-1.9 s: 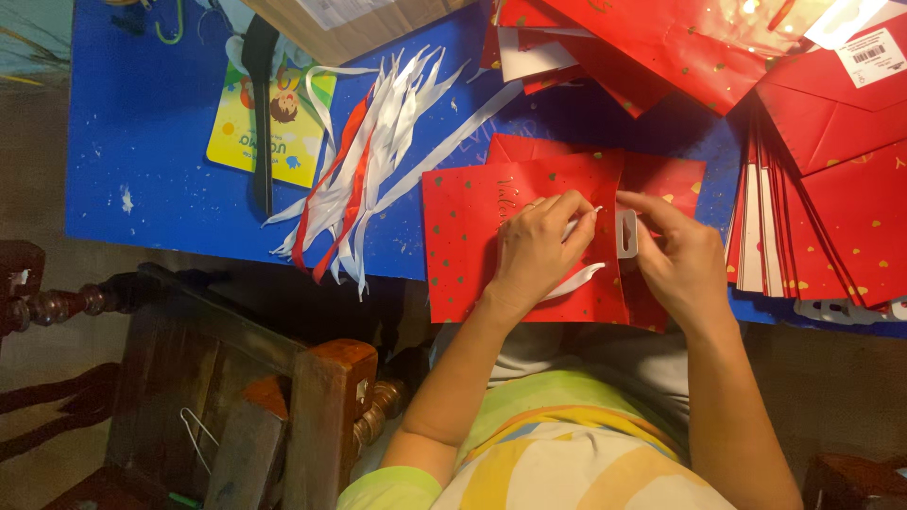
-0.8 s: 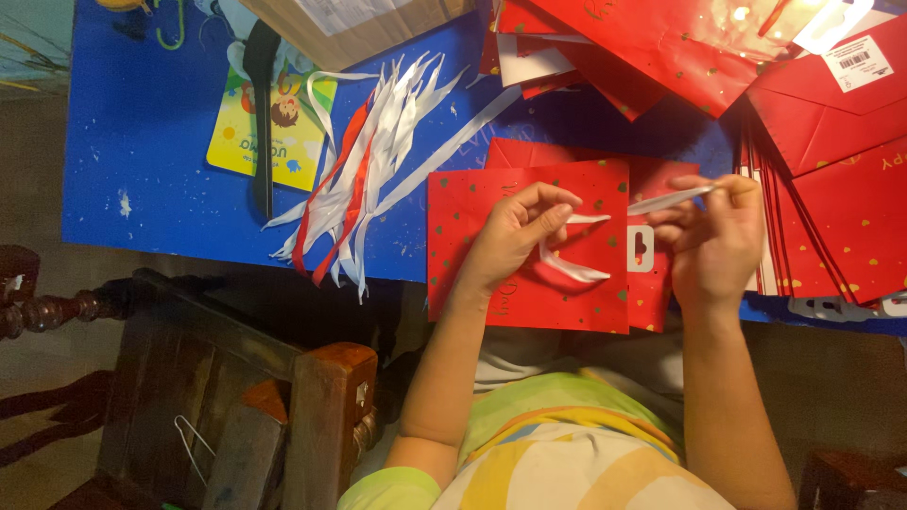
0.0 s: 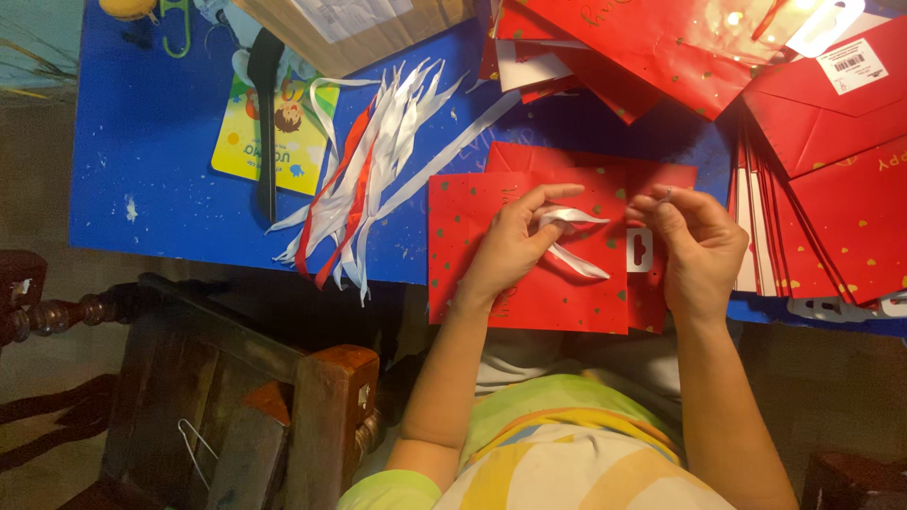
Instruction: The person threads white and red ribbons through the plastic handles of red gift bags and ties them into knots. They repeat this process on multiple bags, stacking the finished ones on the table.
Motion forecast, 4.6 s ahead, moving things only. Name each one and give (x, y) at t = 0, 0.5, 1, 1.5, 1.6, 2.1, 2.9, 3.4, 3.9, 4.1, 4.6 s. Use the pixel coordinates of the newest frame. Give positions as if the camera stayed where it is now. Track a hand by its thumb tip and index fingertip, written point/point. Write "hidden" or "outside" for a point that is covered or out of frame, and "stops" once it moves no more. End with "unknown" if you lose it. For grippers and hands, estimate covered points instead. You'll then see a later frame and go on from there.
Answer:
white ribbon: (556, 234) (570, 238) (576, 233) (573, 238) (574, 239) (634, 227) (693, 221) (711, 223) (715, 225) (719, 218) (605, 239)
left hand: (568, 227)/(583, 188) (562, 255)/(570, 185) (577, 248)/(576, 180) (571, 248)/(580, 196) (570, 244)/(579, 197) (579, 240)/(597, 206) (613, 245)/(619, 223) (638, 267)/(621, 214) (641, 284)/(629, 209) (628, 274)/(625, 212) (601, 254)/(609, 214)
right hand: (663, 201)/(660, 191) (684, 197)/(678, 195) unknown

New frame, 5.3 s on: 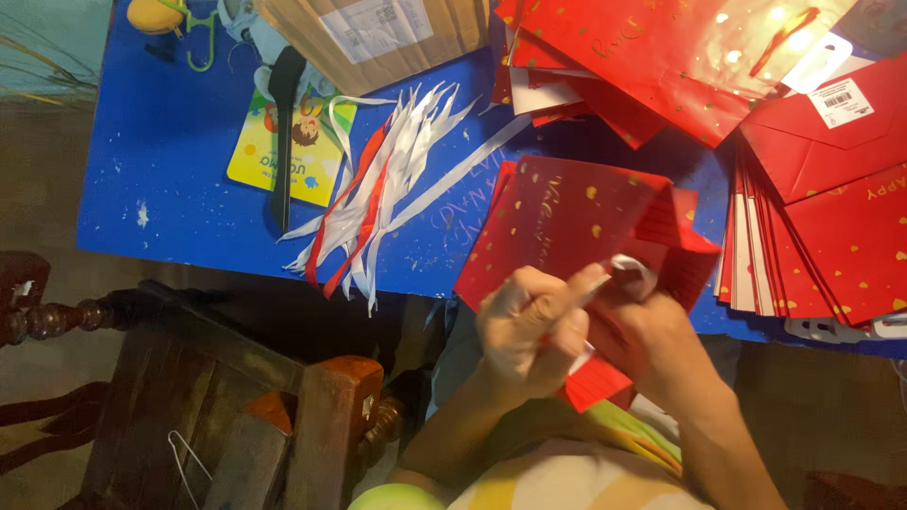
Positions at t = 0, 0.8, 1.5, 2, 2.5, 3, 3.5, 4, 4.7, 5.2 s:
red gift bag with gold hearts: (581, 262) (554, 255) (738, 59) stops
red gift bag with gold hearts: (680, 210) (680, 210) (680, 210) (680, 210) (680, 210) (680, 210) (680, 210) (598, 250) (591, 245) (592, 243)
white ribbon: (624, 269) (628, 270) (809, 44) stops
white ribbon: (459, 171) (459, 171) (459, 171) (505, 208) (544, 208) (609, 242) (657, 284) (759, 326) (696, 283) (624, 293)
left hand: (576, 309)/(597, 274) (586, 366)/(614, 279) (492, 193)/(481, 170) (506, 207)/(490, 208) (546, 220)/(538, 218) (624, 268)/(620, 260) (625, 309)/(623, 297) (673, 313)/(655, 252) (621, 290)/(607, 287) (604, 296)/(616, 283)
right hand: (597, 332)/(593, 316) (626, 338)/(615, 292) (768, 205)/(809, 173) (657, 251)/(647, 245) (621, 257)/(614, 248) (634, 249)/(626, 242) (747, 241)/(744, 242) (831, 254)/(824, 248) (665, 276)/(665, 271) (641, 299)/(633, 289)

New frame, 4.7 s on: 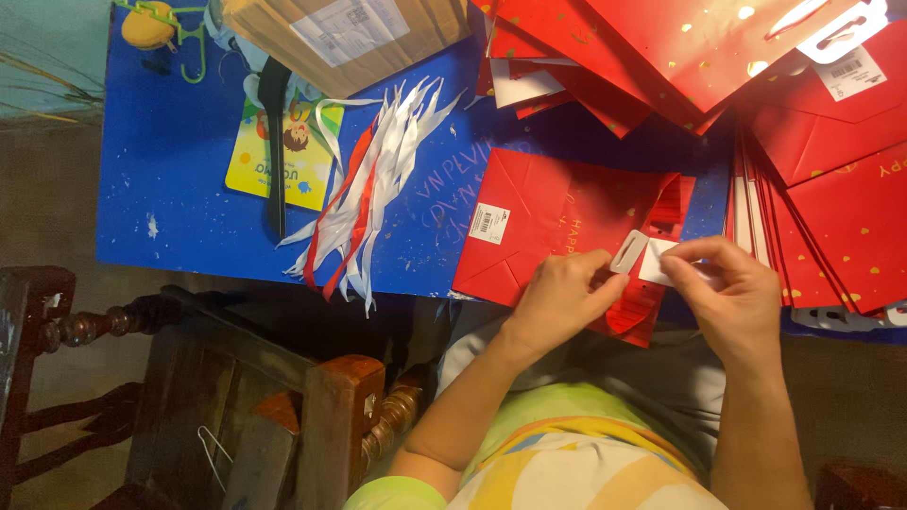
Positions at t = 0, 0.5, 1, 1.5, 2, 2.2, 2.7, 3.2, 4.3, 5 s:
red gift bag with gold hearts: (570, 244) (573, 244) (573, 243) (564, 241) (544, 242) stops
white ribbon: (701, 269) (625, 281) (625, 284) (623, 277) (577, 250) (572, 256) (567, 249) (547, 247) (497, 250) (483, 256)
left hand: (624, 278)/(610, 276) (607, 285)/(620, 271) (621, 294)/(628, 277) (613, 276)/(610, 271) (546, 233)/(546, 235) (558, 235)/(556, 236) (531, 225)/(535, 225) (503, 223)/(503, 221) (416, 225)/(423, 223) (379, 216)/(391, 209)
right hand: (671, 262)/(672, 257) (646, 287)/(638, 276) (645, 285)/(648, 279) (642, 263)/(652, 244) (647, 259)/(652, 256) (636, 261)/(651, 249) (607, 272)/(603, 257) (607, 272)/(606, 263) stops

